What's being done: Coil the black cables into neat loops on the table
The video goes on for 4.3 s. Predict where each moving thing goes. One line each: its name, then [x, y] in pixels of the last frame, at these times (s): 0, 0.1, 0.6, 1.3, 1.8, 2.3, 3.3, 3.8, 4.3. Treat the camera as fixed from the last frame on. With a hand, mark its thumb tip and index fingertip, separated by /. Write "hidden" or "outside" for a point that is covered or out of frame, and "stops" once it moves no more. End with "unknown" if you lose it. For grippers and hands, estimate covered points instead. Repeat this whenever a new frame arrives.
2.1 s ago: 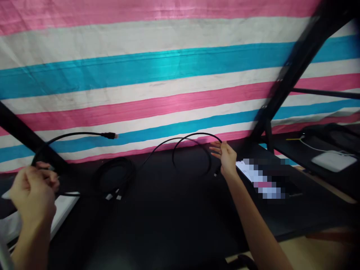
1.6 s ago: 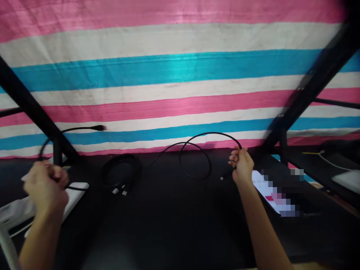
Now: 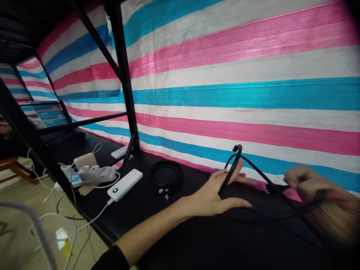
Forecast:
black HDMI cable: [262, 176] [258, 176] [246, 174] [233, 205] [250, 206] [266, 178] [264, 170] [239, 174] [243, 156]
left hand: [252, 208]/[244, 156] [250, 206]/[238, 154] [249, 215]/[255, 174] [175, 157]/[172, 145] [161, 162]/[159, 151] [164, 154]/[162, 146] [264, 188]/[256, 185] [259, 187]/[243, 193] [224, 169]/[217, 155]
right hand: [321, 191]/[304, 202] [311, 190]/[290, 199] [293, 195]/[268, 199] outside outside outside [310, 168]/[295, 169] [240, 199]/[241, 160] [283, 170]/[280, 171]

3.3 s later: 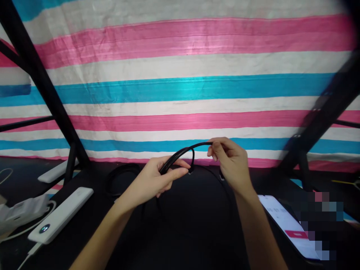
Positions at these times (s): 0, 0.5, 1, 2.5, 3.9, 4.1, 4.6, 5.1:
black HDMI cable: [188, 150] [175, 159] [180, 142] [195, 136] [178, 119] [177, 121] [167, 124] [188, 152]
left hand: [186, 166]/[186, 165] [186, 166]/[179, 175] [167, 158]/[163, 146] [162, 155]/[161, 160] [150, 134]/[152, 143] [151, 137]/[151, 148] [141, 133]/[142, 141] [167, 147]/[161, 153]
right hand: [213, 141]/[207, 144] [178, 180]/[175, 146] [203, 147]/[203, 148] [229, 133]/[225, 135] [220, 142]/[217, 138] [219, 138]/[216, 136] [209, 144]/[205, 144] [200, 139]/[193, 148]

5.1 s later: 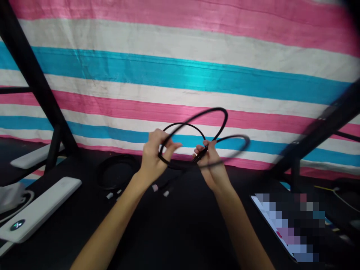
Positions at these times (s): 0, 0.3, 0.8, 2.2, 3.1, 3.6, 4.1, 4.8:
black HDMI cable: [201, 150] [233, 158] [235, 156] [200, 154] [197, 153] [193, 151] [212, 141] [225, 137]
left hand: [180, 143]/[171, 148] [212, 187]/[206, 190] [204, 185]/[206, 180] [200, 166]/[196, 166] [194, 154]/[185, 155] [181, 150]/[187, 150] [148, 128]/[142, 149] outside/[152, 219]
right hand: [214, 136]/[203, 145] [225, 136]/[216, 144] [244, 135]/[233, 140] [213, 157]/[203, 141] [204, 162]/[191, 148] [214, 147]/[204, 135] unknown

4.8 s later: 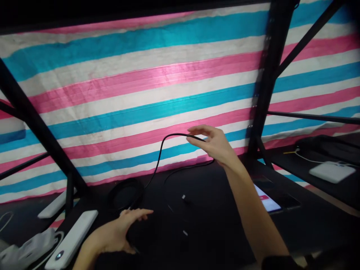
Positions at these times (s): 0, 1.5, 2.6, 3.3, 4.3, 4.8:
black HDMI cable: [162, 150] [121, 160] [172, 166] [144, 166] [131, 177] [155, 187]
left hand: [129, 253]/[150, 210] [115, 131]/[116, 130] [145, 186]/[142, 180] [166, 168]/[171, 165] [115, 199]/[115, 215] [154, 256]/[149, 253]
right hand: [188, 136]/[190, 131] [124, 245]/[127, 223] [179, 125]/[182, 132] [146, 128]/[139, 136] [172, 174]/[168, 172] [162, 172]/[155, 174]

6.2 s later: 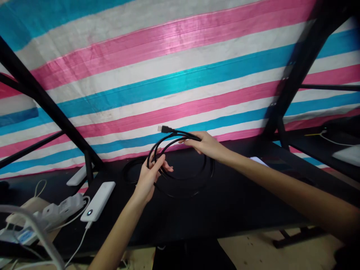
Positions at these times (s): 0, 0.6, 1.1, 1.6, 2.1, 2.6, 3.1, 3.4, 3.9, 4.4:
black HDMI cable: [181, 157] [172, 160] [175, 156] [174, 151] [179, 150] [179, 165] [180, 142] [175, 150] [178, 154] [168, 134]
left hand: [165, 154]/[164, 150] [178, 156]/[172, 162] [155, 137]/[162, 155] [144, 135]/[154, 150] [161, 134]/[158, 152] [175, 145]/[166, 157] [167, 141]/[162, 159] [161, 139]/[154, 155] [154, 158]/[145, 153] [165, 176]/[164, 184]
right hand: [184, 141]/[179, 143] [179, 157]/[190, 165] [177, 148]/[181, 150] [187, 127]/[200, 142] [182, 128]/[200, 140] [172, 150]/[181, 151] [185, 125]/[202, 132] [177, 141]/[184, 141] [176, 133]/[181, 142] [176, 110]/[178, 124]

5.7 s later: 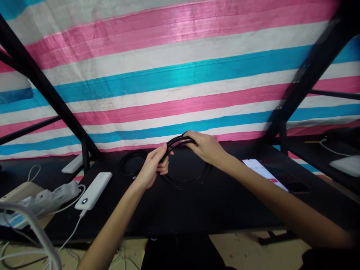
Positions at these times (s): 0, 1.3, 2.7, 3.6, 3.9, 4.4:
left hand: [168, 145]/[173, 155] [186, 175]/[188, 164] [173, 163]/[170, 160] [179, 154]/[173, 165] [183, 150]/[179, 162] [169, 146]/[169, 157]
right hand: [185, 142]/[182, 139] [192, 149]/[191, 144] [192, 154]/[193, 152] [195, 157]/[191, 155] [190, 153]/[187, 152] [191, 153]/[190, 151]

